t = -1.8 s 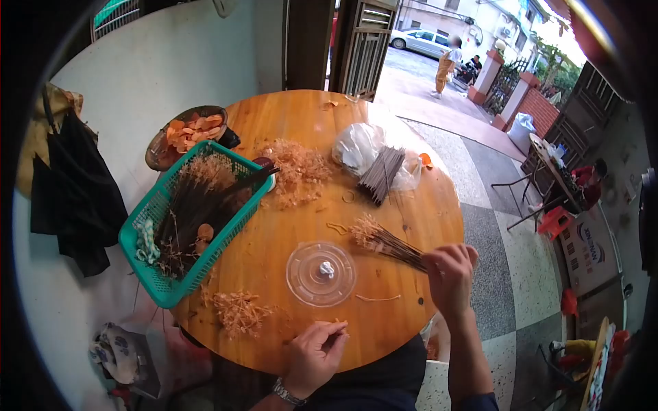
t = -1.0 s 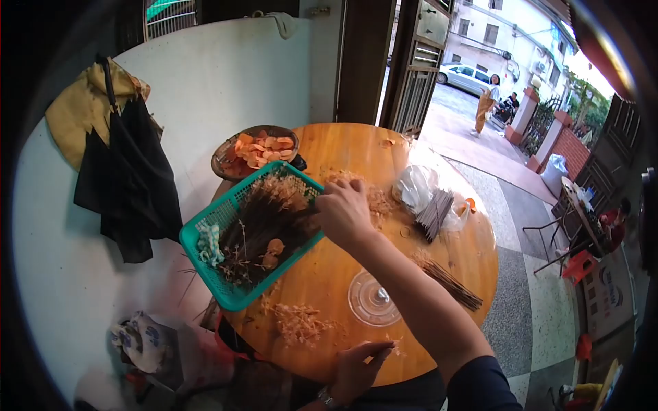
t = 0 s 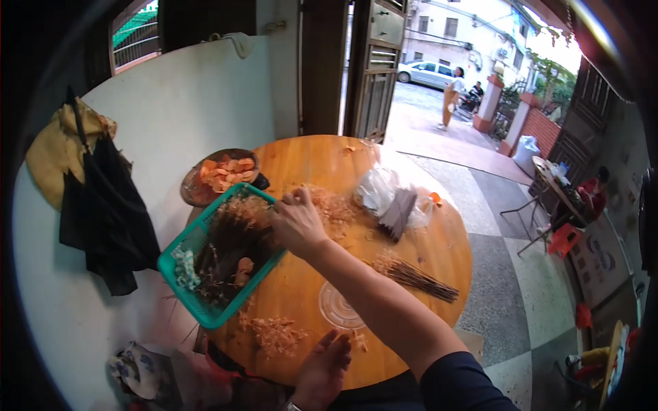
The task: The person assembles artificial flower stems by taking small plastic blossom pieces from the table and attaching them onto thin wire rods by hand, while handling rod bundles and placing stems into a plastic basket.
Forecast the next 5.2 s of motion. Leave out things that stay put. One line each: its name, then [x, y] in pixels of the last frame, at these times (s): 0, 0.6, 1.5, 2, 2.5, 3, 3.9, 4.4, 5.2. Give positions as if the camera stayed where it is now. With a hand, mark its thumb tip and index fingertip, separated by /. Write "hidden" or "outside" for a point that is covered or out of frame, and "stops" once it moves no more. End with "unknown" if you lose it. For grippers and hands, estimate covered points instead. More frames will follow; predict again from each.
thin brown wire stem: hidden [411, 269] [434, 296] [444, 308] [446, 293] [437, 304] [416, 326] [417, 328] [422, 330]
left hand: [333, 344]/[334, 333] [349, 348]/[354, 340] [352, 342]/[357, 340] [367, 346]/[370, 343] [370, 350]/[373, 349] [367, 348]/[369, 346] [369, 354]/[368, 350] stops
right hand: [277, 230]/[279, 222] [409, 271]/[408, 272] [439, 310]/[434, 305] [435, 312]/[432, 310] [430, 309]/[427, 303] [441, 313]/[444, 300] [393, 341]/[397, 336] [390, 344]/[397, 338] [386, 345]/[392, 339]

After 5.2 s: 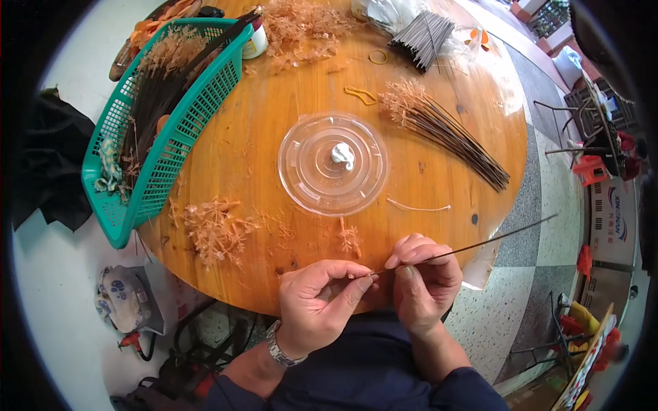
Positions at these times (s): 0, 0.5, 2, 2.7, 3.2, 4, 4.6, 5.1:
thin brown wire stem: [465, 248] [471, 249] [441, 256] [453, 120] hidden hidden hidden hidden
thin brown wire stem: hidden hidden hidden hidden hidden [172, 33] [449, 250] [457, 237]
left hand: [365, 280]/[365, 271] [364, 278]/[365, 275] [359, 272]/[365, 269] [361, 280]/[362, 265] [366, 285]/[369, 273] [365, 286]/[365, 269] [375, 279]/[377, 269] [377, 274]/[380, 265]
right hand: [394, 264]/[407, 258] [392, 264]/[394, 261] [447, 266]/[435, 253] [465, 122]/[466, 119] [193, 47]/[201, 37] [208, 5]/[214, 6] [458, 242]/[459, 232] [428, 256]/[433, 246]

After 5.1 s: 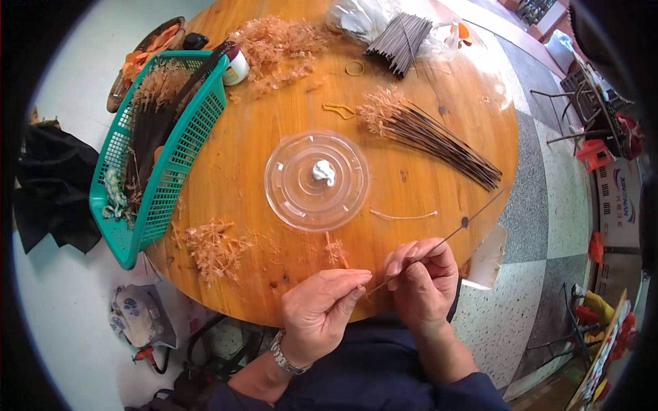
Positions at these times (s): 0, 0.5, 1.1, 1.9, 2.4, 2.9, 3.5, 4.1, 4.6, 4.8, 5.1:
thin brown wire stem: [437, 245] [442, 241] [453, 250] [442, 231] [450, 184] [438, 132] hidden hidden hidden hidden hidden
left hand: [360, 285]/[363, 276] [361, 284]/[364, 275] [360, 285]/[361, 281] [355, 285]/[358, 283] [345, 295]/[345, 267] [352, 311]/[361, 306] [308, 284]/[317, 274] [327, 295]/[324, 286] [332, 294]/[328, 286] [329, 291]/[326, 282] [325, 296]/[327, 290]
right hand: [408, 265]/[413, 255] [404, 262]/[411, 255] [390, 273]/[396, 268] [397, 273]/[407, 265] [473, 203]/[470, 199] [451, 136]/[452, 135] [184, 97]/[185, 88] [182, 85]/[189, 87] [167, 88]/[166, 85] [130, 93]/[129, 87] [293, 147]/[285, 114]

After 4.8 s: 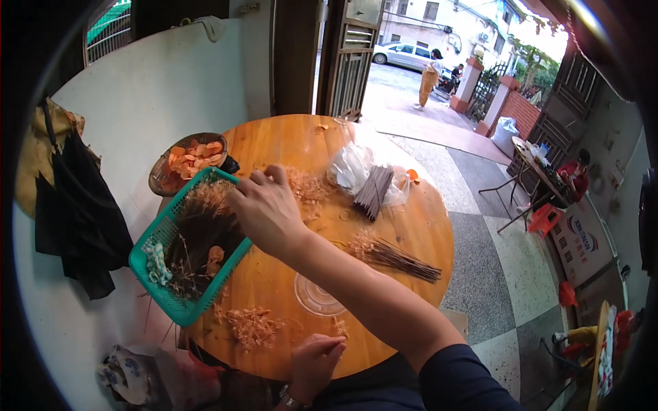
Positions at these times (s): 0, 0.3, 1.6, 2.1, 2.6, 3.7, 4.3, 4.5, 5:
thin brown wire stem: hidden [336, 248] hidden hidden [402, 303] [403, 311] [407, 316] [408, 314] [405, 310]
left hand: [341, 346]/[339, 340] [341, 346]/[342, 342] [370, 354]/[372, 349] [354, 344]/[355, 341] [352, 340]/[355, 336] [356, 338]/[356, 336] [353, 341]/[354, 340] stops
right hand: [239, 208]/[240, 204] [345, 262]/[346, 251] outside [461, 288]/[456, 288] [389, 316]/[384, 313] [373, 331]/[380, 321] [371, 332]/[375, 325] [370, 332]/[373, 327] [363, 336]/[366, 329]

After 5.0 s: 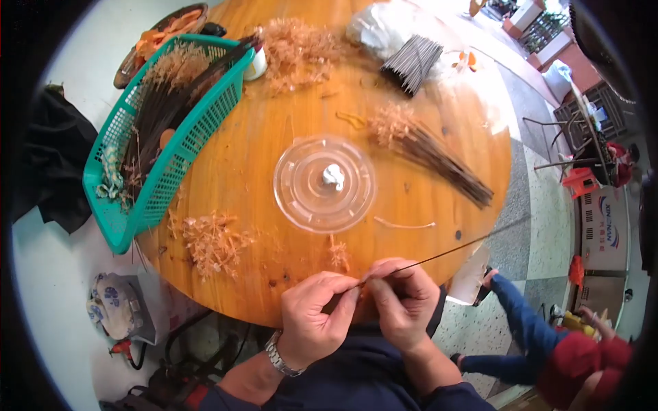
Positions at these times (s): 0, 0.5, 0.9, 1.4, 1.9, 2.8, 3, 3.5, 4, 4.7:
thin brown wire stem: [446, 253] [415, 269] [451, 146] hidden hidden hidden hidden hidden hidden hidden
thin brown wire stem: hidden hidden hidden hidden hidden outside [495, 79] [378, 198] [416, 244] [422, 253]
small peach plastic blossom sprig: [338, 254] [338, 254] [338, 254] [338, 254] [338, 254] [328, 260] [324, 266] [313, 283] [317, 286] [356, 283]
left hand: [351, 286]/[354, 285] [352, 293]/[356, 294] [371, 302]/[369, 285] [366, 309]/[367, 295] [226, 273]/[217, 259] [326, 264]/[323, 250] [308, 263]/[305, 241] [302, 280]/[305, 269] [304, 274]/[310, 270] [355, 281]/[365, 267]
right hand: [370, 281]/[377, 271] [439, 272]/[430, 266] [476, 159]/[476, 162] [222, 55]/[227, 55] [215, 68]/[221, 65] outside [475, 114]/[473, 104] [365, 234]/[360, 243] [436, 227]/[434, 225] [404, 265]/[410, 244]

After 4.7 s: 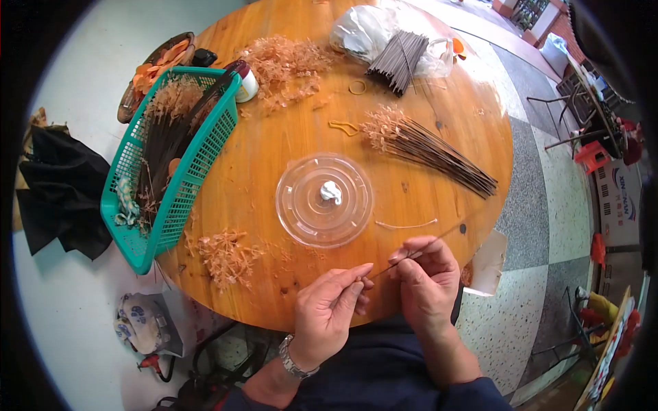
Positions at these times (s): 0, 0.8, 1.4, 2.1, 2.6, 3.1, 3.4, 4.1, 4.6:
thin brown wire stem: [419, 252] [436, 255] [442, 255] [447, 256] [452, 263] [430, 268] [432, 253] [424, 265] [450, 156]
small peach plastic blossom sprig: [362, 285] [361, 286] [362, 283] hidden hidden hidden [365, 281] [347, 280] [342, 274]
left hand: [357, 283]/[367, 269] [357, 288]/[356, 278] [359, 286]/[360, 279] [359, 286]/[359, 280] [358, 288]/[360, 283] [365, 289]/[366, 286] [359, 286]/[363, 276] [351, 289]/[349, 265] [332, 287]/[326, 273]
right hand: [402, 264]/[407, 244] [393, 274]/[404, 261] [394, 274]/[404, 262] [391, 273]/[399, 264] [381, 276]/[380, 273] [434, 271]/[439, 265] [452, 250]/[442, 248] [440, 261]/[436, 263] [477, 171]/[478, 170]

